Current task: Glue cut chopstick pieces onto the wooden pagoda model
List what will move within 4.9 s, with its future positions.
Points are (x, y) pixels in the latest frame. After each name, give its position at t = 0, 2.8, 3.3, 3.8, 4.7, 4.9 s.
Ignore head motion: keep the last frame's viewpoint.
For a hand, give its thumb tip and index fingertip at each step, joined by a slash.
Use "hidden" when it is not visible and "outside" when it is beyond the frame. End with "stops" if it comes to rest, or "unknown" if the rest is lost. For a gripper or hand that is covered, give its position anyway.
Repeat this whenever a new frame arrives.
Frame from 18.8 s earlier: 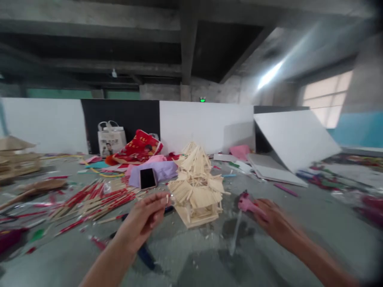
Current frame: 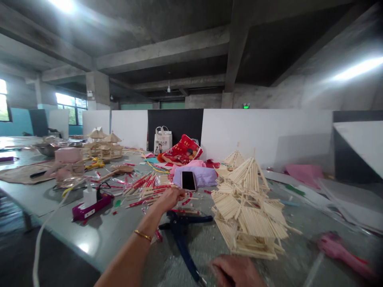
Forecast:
long wooden chopstick: hidden hidden (282, 255) (279, 253) (278, 249) (278, 248)
left hand: (182, 198)/(184, 201) (206, 198)/(205, 206) (207, 201)/(205, 207) stops

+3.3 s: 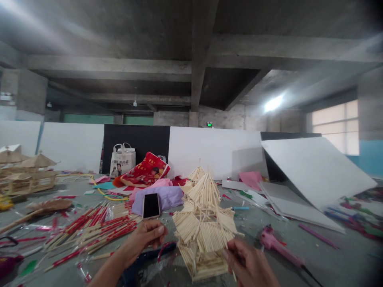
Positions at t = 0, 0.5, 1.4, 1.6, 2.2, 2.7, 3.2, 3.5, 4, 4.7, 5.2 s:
long wooden chopstick: (231, 265) (229, 263) (228, 260) (228, 259) (227, 255) (223, 246) (222, 241) (222, 241) (221, 242) (219, 242) (218, 242)
right hand: (225, 250)/(228, 261) (223, 248)/(226, 258) (222, 248)/(225, 258) (222, 248)/(225, 258) (221, 241)/(223, 252) (218, 233)/(220, 242) (216, 225)/(216, 230) (214, 219)/(214, 225) (214, 213)/(215, 222) (214, 208)/(214, 221) (213, 207)/(212, 220)

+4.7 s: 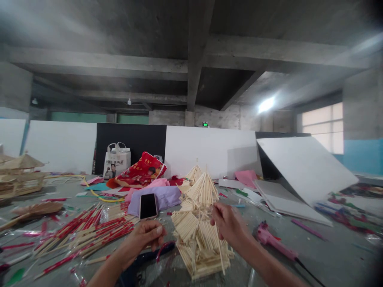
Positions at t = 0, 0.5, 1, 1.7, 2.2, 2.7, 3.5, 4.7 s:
long wooden chopstick: (218, 240) (217, 240) (218, 240) (218, 241) (218, 241) (219, 240) (219, 240) (198, 245)
clear and red chopstick wrapper: (160, 251) (159, 251) (159, 251) (160, 252) (159, 252) (160, 251) (159, 252) (155, 260)
left hand: (165, 227)/(165, 236) (162, 224)/(165, 236) (161, 222)/(165, 235) (161, 223)/(165, 236) (162, 223)/(165, 236) (162, 222)/(166, 235) (161, 223)/(166, 236) (196, 247)/(201, 276)
right hand: (213, 207)/(213, 220) (212, 206)/(211, 218) (212, 206)/(211, 218) (212, 206)/(210, 218) (212, 206)/(210, 216) (213, 206)/(211, 217) (213, 206)/(209, 215) (199, 255)/(187, 254)

